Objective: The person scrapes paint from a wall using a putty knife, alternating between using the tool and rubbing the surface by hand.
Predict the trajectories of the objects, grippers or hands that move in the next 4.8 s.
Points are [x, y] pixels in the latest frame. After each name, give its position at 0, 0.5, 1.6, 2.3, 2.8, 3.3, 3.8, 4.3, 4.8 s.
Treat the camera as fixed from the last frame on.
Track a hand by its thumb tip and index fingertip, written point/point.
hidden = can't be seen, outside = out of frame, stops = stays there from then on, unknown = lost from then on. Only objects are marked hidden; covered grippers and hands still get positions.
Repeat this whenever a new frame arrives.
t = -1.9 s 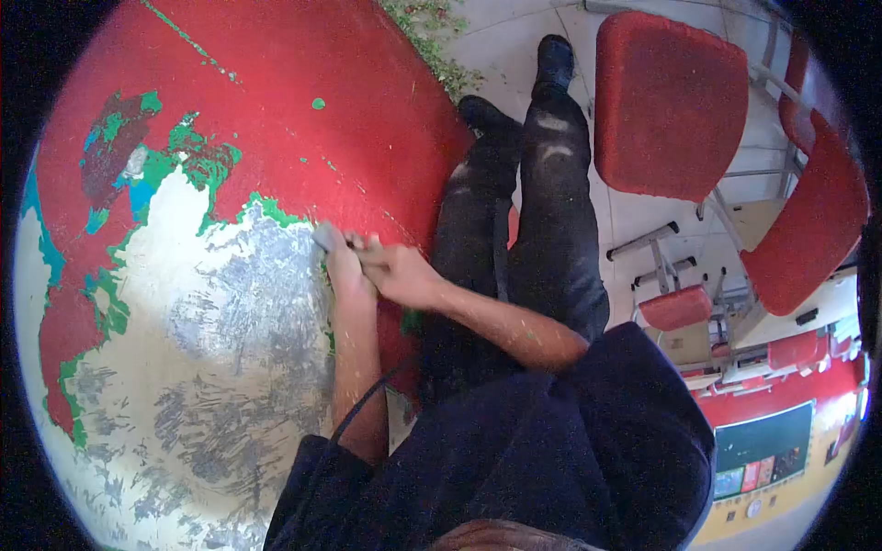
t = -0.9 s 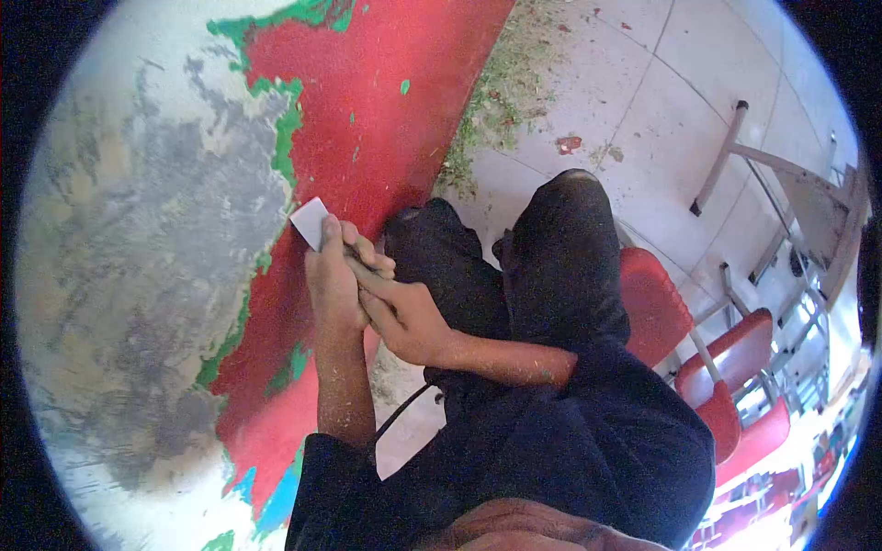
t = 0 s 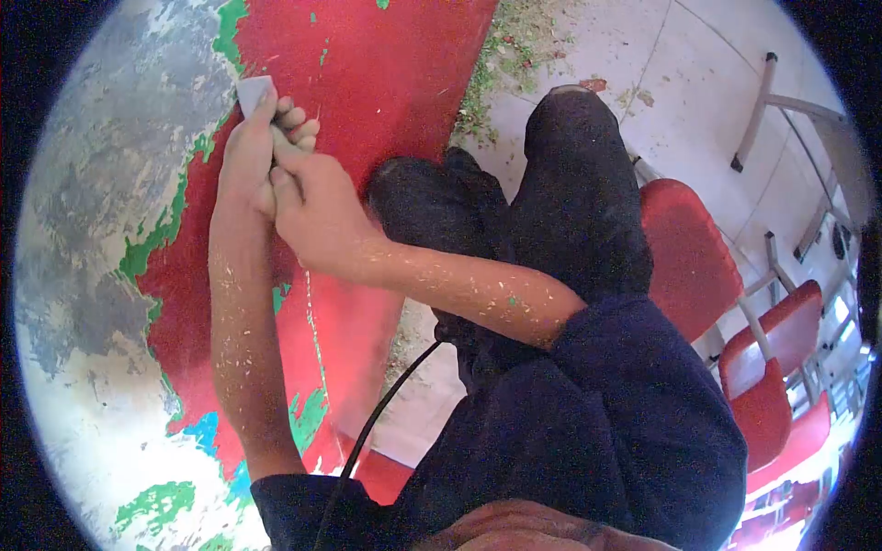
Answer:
putty knife with pale handle: [273, 134] [258, 174] [247, 175] [273, 120] [319, 78] [304, 135] [309, 126] [302, 102] [310, 98]
left hand: [268, 96]/[285, 110] [252, 126]/[279, 145] [254, 128]/[262, 150] [290, 61]/[292, 106] [342, 40]/[352, 89] [267, 93]/[299, 116] [269, 85]/[296, 93] [263, 65]/[291, 66] [269, 61]/[298, 65]
right hand: [281, 172]/[268, 134] [272, 210]/[273, 159] [249, 213]/[249, 171] [667, 212]/[704, 216] [646, 111]/[664, 107] [332, 164]/[339, 89] [332, 157]/[322, 141] [329, 134]/[328, 135] [334, 127]/[330, 120]

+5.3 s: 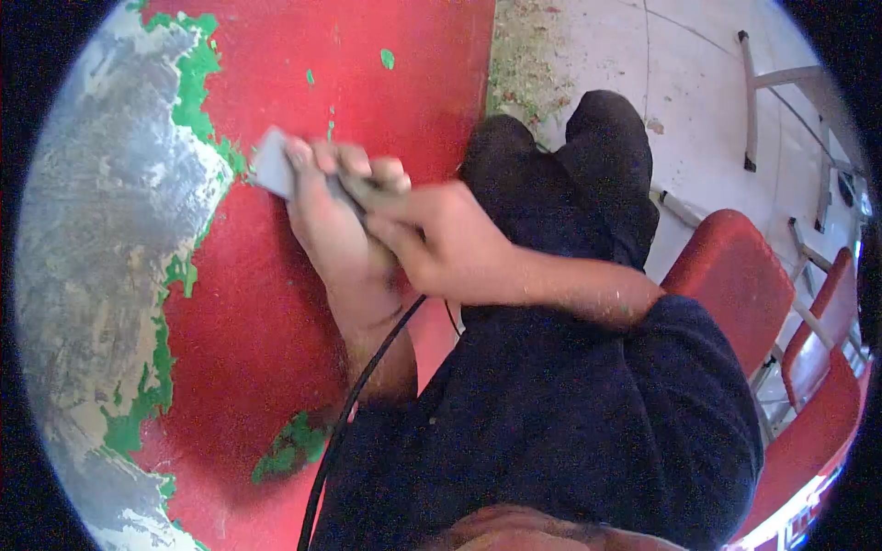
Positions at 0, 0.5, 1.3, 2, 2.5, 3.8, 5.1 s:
putty knife with pale handle: [342, 197] [348, 216] [376, 215] [381, 209] [402, 215] [395, 205] [426, 200]
left hand: [277, 147]/[323, 158] [296, 165]/[338, 177] [328, 177]/[370, 186] [327, 165]/[374, 184] [356, 177]/[392, 205] [342, 166]/[380, 188] [389, 162]/[419, 181]
right hand: [381, 229]/[353, 202] [383, 245]/[347, 207] [411, 244]/[386, 208] [411, 229]/[414, 222] [431, 241]/[430, 234] [422, 226]/[415, 221] [445, 225]/[441, 219]

